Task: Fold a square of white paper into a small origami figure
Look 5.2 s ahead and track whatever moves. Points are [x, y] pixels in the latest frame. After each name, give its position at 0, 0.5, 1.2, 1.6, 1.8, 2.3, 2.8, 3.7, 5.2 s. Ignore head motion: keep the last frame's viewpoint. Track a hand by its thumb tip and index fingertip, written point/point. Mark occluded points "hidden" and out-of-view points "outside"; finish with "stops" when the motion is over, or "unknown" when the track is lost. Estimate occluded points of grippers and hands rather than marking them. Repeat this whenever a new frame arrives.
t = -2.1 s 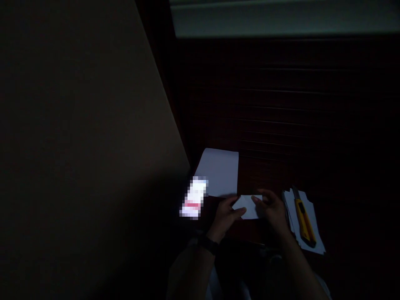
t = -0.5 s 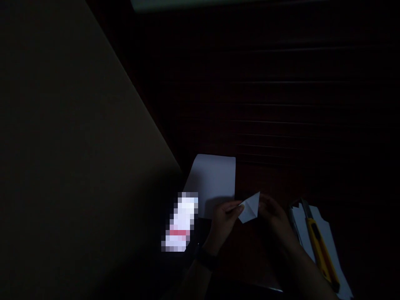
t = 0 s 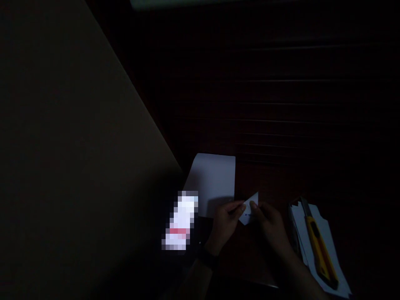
small white origami paper: [249, 208] [246, 210] [244, 210] [243, 209] [244, 210] [247, 215] [247, 217] [246, 220] [244, 213]
right hand: [256, 204]/[251, 208] [253, 205]/[247, 205] [250, 208]/[245, 202] [248, 209]/[242, 202] [260, 203]/[256, 199] [252, 208]/[251, 204] [252, 209]/[252, 206] [252, 211]/[251, 210] [251, 206]/[252, 203]

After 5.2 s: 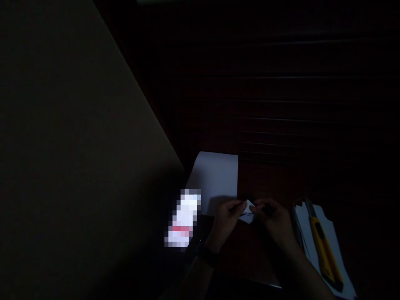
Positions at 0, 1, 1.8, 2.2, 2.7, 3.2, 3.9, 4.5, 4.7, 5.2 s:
small white origami paper: [248, 212] [252, 216] [250, 212] [253, 219] [251, 216] [248, 216] [245, 213] [245, 206] [246, 211] [248, 219]
left hand: [246, 205]/[247, 205] [256, 218]/[254, 213] [245, 207]/[247, 218] [252, 215]/[250, 222] [250, 211]/[246, 219] [249, 210]/[248, 212] [245, 203]/[247, 204] [246, 205]/[244, 200] [247, 211]/[247, 203] [247, 213]/[250, 204]
right hand: [254, 206]/[255, 202] [256, 205]/[255, 206] [255, 211]/[254, 216] [254, 208]/[253, 213] [256, 204]/[252, 206] [253, 208]/[249, 207] [253, 206]/[254, 208] [254, 205]/[254, 198] [252, 214]/[251, 194] [253, 217]/[250, 214]

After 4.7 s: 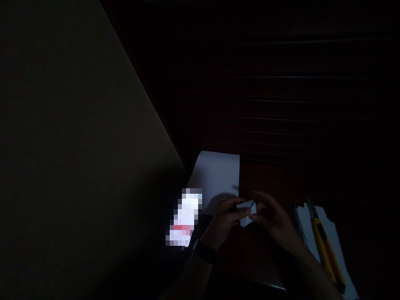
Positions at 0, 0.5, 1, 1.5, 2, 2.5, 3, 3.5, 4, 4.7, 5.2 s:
small white origami paper: [248, 212] [250, 220] [254, 214] [253, 217] [255, 215] [254, 212] [254, 214] [252, 220] [250, 219] [246, 198] [246, 202]
left hand: [249, 211]/[249, 203] [249, 214]/[252, 205] [252, 211]/[254, 211] [248, 208]/[250, 216] [253, 213]/[252, 212] [249, 210]/[251, 210] [248, 208]/[251, 213] [248, 212]/[250, 206] [244, 206]/[250, 210] [243, 202]/[245, 195] [244, 203]/[248, 203]
right hand: [254, 214]/[253, 195] [255, 218]/[252, 214] [258, 213]/[255, 212] [253, 218]/[251, 211] [251, 222]/[251, 203] [254, 218]/[253, 200] [254, 214]/[254, 199] [257, 211]/[257, 203] [256, 223]/[250, 212] [253, 209]/[248, 199] [248, 217]/[254, 191]

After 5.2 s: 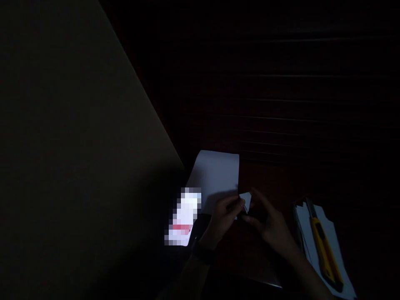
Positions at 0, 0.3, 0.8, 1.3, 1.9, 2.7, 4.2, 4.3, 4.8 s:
small white origami paper: [246, 202] [251, 206] [253, 205] [248, 209] [250, 220] [250, 219] stops
left hand: [244, 202]/[248, 202] [249, 209]/[251, 209] [254, 214]/[255, 207] [242, 201]/[246, 197] [249, 210]/[250, 206] [249, 209]/[250, 204] [249, 211]/[247, 202] [249, 212]/[248, 203] [250, 215]/[250, 207]
right hand: [248, 217]/[254, 190] [253, 216]/[252, 198] [257, 205]/[256, 199] [255, 211]/[252, 203] [255, 219]/[253, 217] [253, 213]/[252, 213] [255, 206]/[252, 206] [256, 206]/[253, 206] [256, 212]/[252, 210]

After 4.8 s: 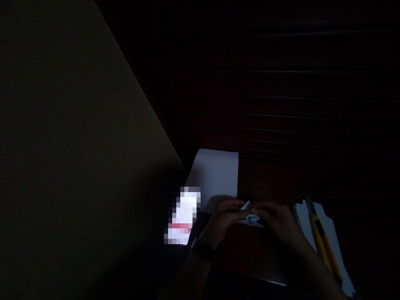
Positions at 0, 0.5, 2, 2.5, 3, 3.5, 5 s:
left hand: [250, 213]/[249, 205] [250, 214]/[247, 204] [253, 216]/[250, 206] [253, 215]/[249, 206] [254, 215]/[251, 207] [254, 215]/[251, 207] [258, 224]/[252, 207]
right hand: [256, 210]/[252, 209] [257, 209]/[253, 209] [254, 206]/[255, 210] [253, 205]/[256, 209] [253, 205]/[257, 209] [254, 207]/[262, 207] [254, 216]/[254, 209]

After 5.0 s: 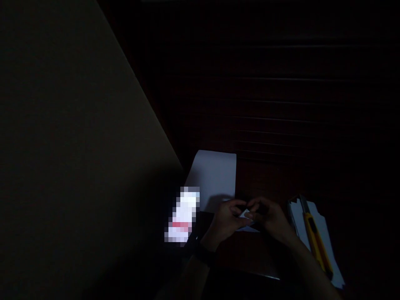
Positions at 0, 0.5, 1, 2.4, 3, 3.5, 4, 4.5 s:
small white origami paper: [247, 218] [250, 229] [252, 235] [251, 211] [244, 208] [245, 210] [242, 210] [245, 213]
left hand: [254, 221]/[249, 206] [248, 219]/[251, 225] [248, 225]/[250, 229] [242, 207]/[242, 205] [240, 203]/[239, 199] [238, 203]/[239, 200] [238, 203]/[239, 200] [241, 205]/[242, 201]
right hand: [251, 213]/[251, 207] [252, 225]/[254, 217] [254, 230]/[254, 220] [253, 213]/[255, 192] [248, 221]/[245, 205] [247, 224]/[242, 210] [251, 218]/[246, 209] [248, 223]/[244, 214]

